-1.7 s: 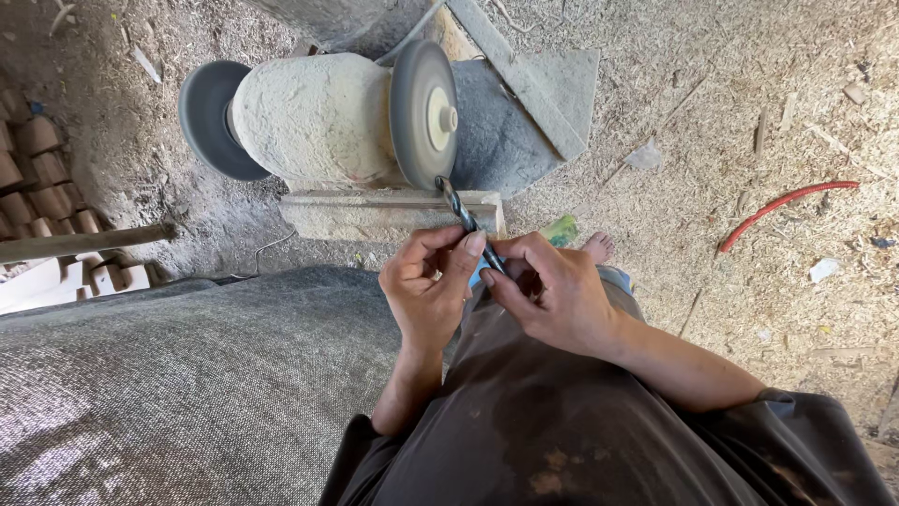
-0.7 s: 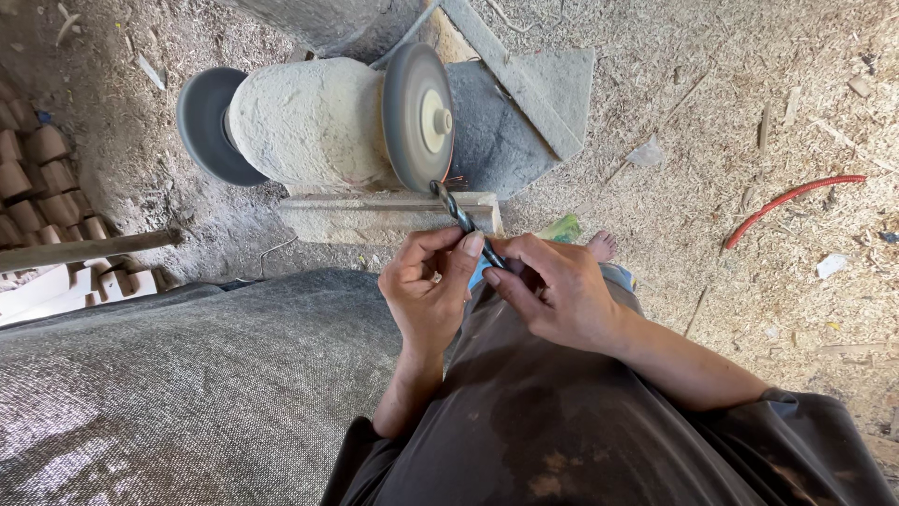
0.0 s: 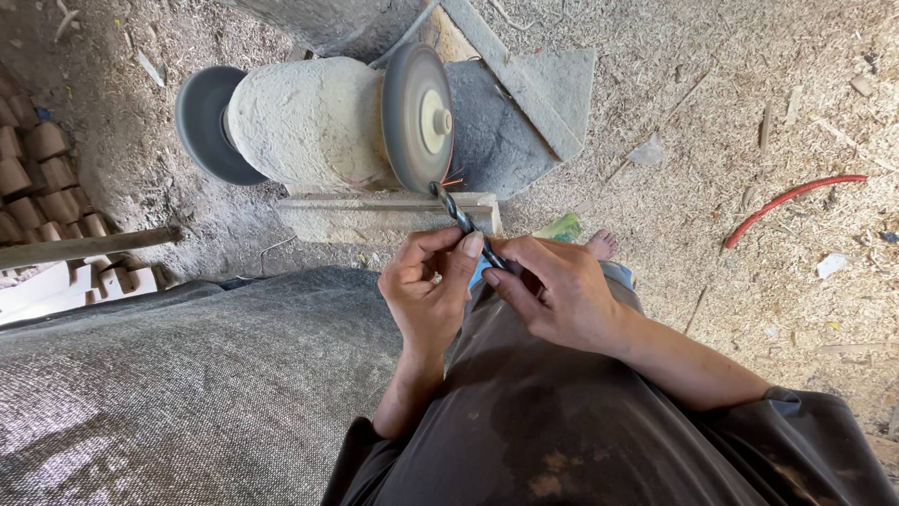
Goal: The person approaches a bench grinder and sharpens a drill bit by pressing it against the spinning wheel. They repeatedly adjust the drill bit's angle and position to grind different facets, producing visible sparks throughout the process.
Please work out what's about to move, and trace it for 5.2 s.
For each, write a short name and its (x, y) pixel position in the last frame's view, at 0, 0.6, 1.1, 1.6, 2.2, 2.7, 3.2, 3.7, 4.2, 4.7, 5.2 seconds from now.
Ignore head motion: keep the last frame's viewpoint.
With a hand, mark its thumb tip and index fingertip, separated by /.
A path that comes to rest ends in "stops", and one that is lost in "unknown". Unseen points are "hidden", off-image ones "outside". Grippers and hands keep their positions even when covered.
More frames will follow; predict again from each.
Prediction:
dark metal twist drill bit: (468, 226) (468, 226) (468, 227) (468, 226) (468, 227) (489, 245) (486, 241) (477, 227) (468, 226) stops
left hand: (473, 240)/(462, 237) (473, 240)/(463, 236) (473, 241)/(463, 237) (473, 241)/(462, 236) (473, 241)/(463, 237) (507, 262)/(483, 266) (502, 255)/(482, 258) (482, 241)/(473, 242) (472, 241)/(469, 240) stops
right hand: (489, 279)/(488, 251) (490, 279)/(492, 254) (489, 279)/(492, 254) (489, 278)/(493, 253) (490, 280)/(492, 255) (513, 288)/(502, 281) (512, 284)/(496, 266) (499, 275)/(505, 257) (490, 276)/(506, 264) stops

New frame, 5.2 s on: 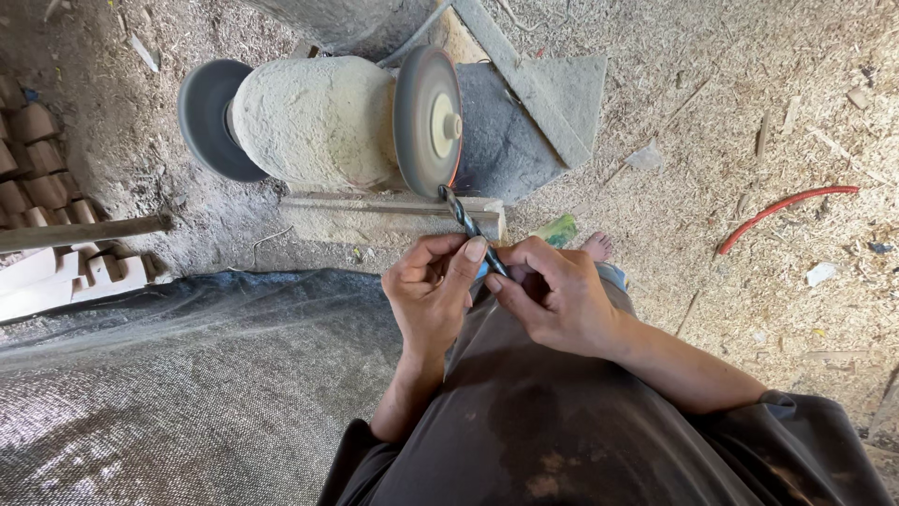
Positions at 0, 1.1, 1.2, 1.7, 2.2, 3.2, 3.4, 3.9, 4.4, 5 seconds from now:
dark metal twist drill bit: (473, 231) (475, 236) (483, 242) (496, 262) (497, 263) (477, 242) (476, 237) (472, 232) stops
left hand: (473, 246)/(471, 244) (480, 250)/(473, 247) (489, 256)/(478, 254) (509, 276)/(492, 268) (511, 276)/(487, 273) (490, 255)/(474, 250) (489, 253)/(468, 248) (484, 247)/(466, 245) stops
right hand: (492, 284)/(513, 274) (497, 286)/(508, 267) (502, 288)/(506, 267) (524, 292)/(499, 287) (516, 288)/(488, 290) (507, 279)/(485, 265) (505, 276)/(487, 266) stops

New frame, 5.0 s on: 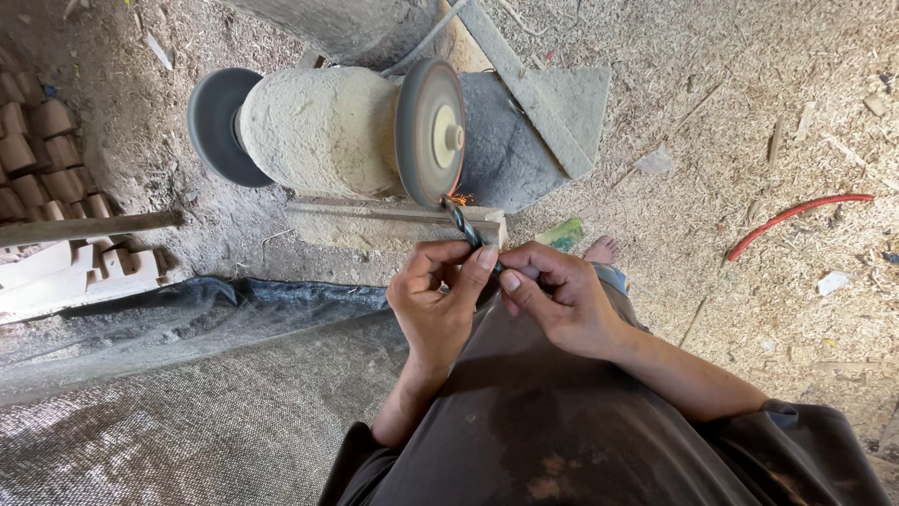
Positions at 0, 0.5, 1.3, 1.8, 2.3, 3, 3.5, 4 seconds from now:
dark metal twist drill bit: (473, 238) (474, 240) (537, 275) (512, 263) (483, 244) (476, 242) stops
left hand: (485, 252)/(470, 252) (487, 255)/(468, 254) (553, 297)/(524, 294) (522, 278)/(500, 276) (491, 263)/(479, 258) (482, 261)/(473, 257) stops
right hand: (508, 279)/(491, 270) (509, 281)/(493, 271) (565, 295)/(542, 314) (540, 284)/(508, 286) (514, 282)/(496, 276) (504, 282)/(494, 280) stops

